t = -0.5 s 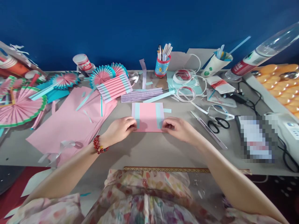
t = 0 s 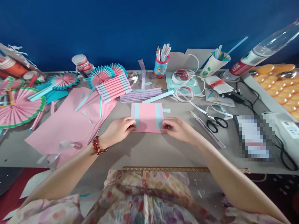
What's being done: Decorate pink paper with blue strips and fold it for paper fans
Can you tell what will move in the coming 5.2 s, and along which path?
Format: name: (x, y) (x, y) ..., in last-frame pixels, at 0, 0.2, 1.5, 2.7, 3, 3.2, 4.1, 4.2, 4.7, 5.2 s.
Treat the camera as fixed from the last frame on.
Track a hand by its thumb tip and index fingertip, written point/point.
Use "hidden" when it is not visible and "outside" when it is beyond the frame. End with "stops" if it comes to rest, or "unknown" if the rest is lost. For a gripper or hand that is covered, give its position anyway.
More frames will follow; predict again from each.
pink paper with blue strips: (147, 118) (148, 118) (147, 117) (147, 117) (147, 118) (146, 118) (155, 116) (148, 116) (150, 123) (149, 123)
left hand: (136, 127)/(134, 130) (136, 127)/(134, 130) (134, 134)/(147, 133) (128, 148)/(136, 132) (126, 143)/(132, 131) (126, 142)/(133, 131) (141, 126)/(152, 118) (145, 127)/(151, 122) (134, 137)/(136, 136) (134, 133)/(135, 135)
right hand: (163, 130)/(165, 132) (163, 129)/(165, 131) (164, 132)/(158, 134) (178, 138)/(163, 133) (173, 132)/(163, 130) (156, 133)/(150, 130) (169, 134)/(173, 125) (167, 139)/(172, 126) (166, 137)/(163, 138) (168, 135)/(164, 136)

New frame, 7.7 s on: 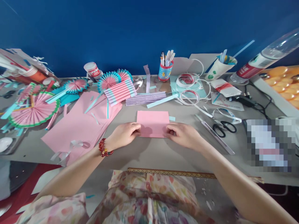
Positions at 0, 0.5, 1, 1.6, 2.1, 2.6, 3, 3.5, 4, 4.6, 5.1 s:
left hand: (139, 132)/(139, 135) (138, 132)/(137, 134) (139, 132)/(137, 134) (139, 132)/(138, 134) (139, 132)/(138, 134) (138, 132)/(137, 135) (138, 132)/(139, 135) (136, 137)/(152, 136) (127, 141)/(141, 135) (125, 141)/(139, 135) (127, 136)/(132, 134)
right hand: (167, 134)/(169, 135) (167, 134)/(170, 136) (167, 133)/(171, 135) (167, 133)/(170, 135) (167, 133)/(170, 135) (167, 133)/(170, 135) (167, 133)/(169, 134) (166, 140)/(156, 136) (178, 142)/(167, 137) (171, 137)/(165, 133) (160, 135)/(158, 134)

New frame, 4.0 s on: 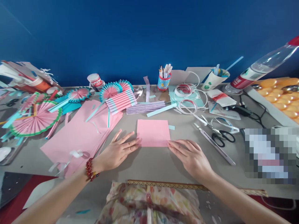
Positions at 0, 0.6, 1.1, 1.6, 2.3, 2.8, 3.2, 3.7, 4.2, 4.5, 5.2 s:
pink paper with blue strips: (153, 133) (153, 134) (153, 131) (156, 128) (152, 134) stops
left hand: (127, 151)/(141, 145) (126, 151)/(139, 145) (128, 146)/(132, 145) (148, 137)/(159, 127) (137, 145)/(138, 147) (138, 137)/(138, 140) stops
right hand: (178, 152)/(167, 147) (171, 147)/(164, 143) (160, 145)/(158, 144) (162, 147)/(163, 141) (169, 148)/(166, 149) (168, 141)/(165, 143) (167, 140)/(167, 142) (166, 140)/(168, 143) (166, 141)/(168, 143) stops

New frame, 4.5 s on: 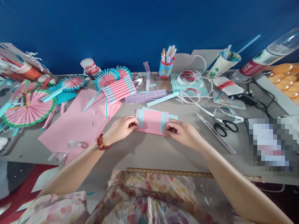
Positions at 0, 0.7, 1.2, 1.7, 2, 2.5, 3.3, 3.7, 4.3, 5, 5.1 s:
left hand: (138, 126)/(136, 128) (138, 126)/(136, 128) (138, 126)/(136, 128) (138, 126)/(137, 129) (138, 126)/(137, 129) (137, 126)/(137, 130) (134, 127)/(140, 125) (145, 157)/(148, 130) (137, 153)/(139, 130) (127, 138)/(130, 134) (137, 143)/(139, 131)
right hand: (166, 132)/(169, 134) (166, 133)/(169, 134) (166, 133)/(169, 134) (165, 132)/(169, 134) (166, 132)/(169, 135) (166, 132)/(169, 134) (168, 137)/(156, 132) (167, 138)/(156, 133) (172, 144)/(166, 135) (164, 134)/(161, 135) (163, 133)/(161, 134)

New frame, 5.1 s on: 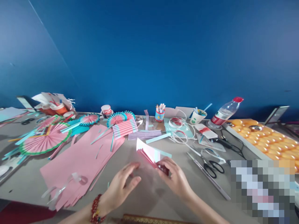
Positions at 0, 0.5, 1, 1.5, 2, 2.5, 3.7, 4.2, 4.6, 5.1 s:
pink paper with blue strips: (149, 154) (156, 155) (149, 159) (148, 159) (149, 159) (150, 157) stops
left hand: (137, 177)/(139, 165) (145, 157)/(152, 152) (146, 168)/(147, 167) (142, 169)/(144, 170) (139, 165)/(139, 167) (138, 160)/(137, 163) (137, 158)/(136, 161) stops
right hand: (159, 168)/(157, 169) (166, 168)/(164, 166) (162, 172)/(159, 170) (165, 173)/(163, 174) (161, 169)/(158, 171) (160, 165)/(160, 167) stops

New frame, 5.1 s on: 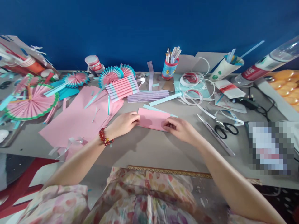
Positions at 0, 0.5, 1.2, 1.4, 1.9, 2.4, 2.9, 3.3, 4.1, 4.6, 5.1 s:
left hand: (139, 121)/(138, 124) (138, 121)/(138, 124) (139, 121)/(138, 123) (139, 121)/(138, 123) (139, 122)/(138, 124) (136, 121)/(139, 123) (135, 123)/(145, 122) (144, 135)/(152, 125) (142, 149)/(145, 125) (138, 145)/(142, 125) (144, 138)/(150, 135)
right hand: (166, 127)/(165, 128) (166, 127)/(165, 128) (166, 127)/(165, 128) (165, 127)/(164, 128) (165, 127)/(164, 128) (166, 126)/(164, 128) (166, 130)/(159, 130) (166, 133)/(157, 130) (179, 138)/(163, 131) (170, 134)/(164, 130) (172, 130)/(168, 128)

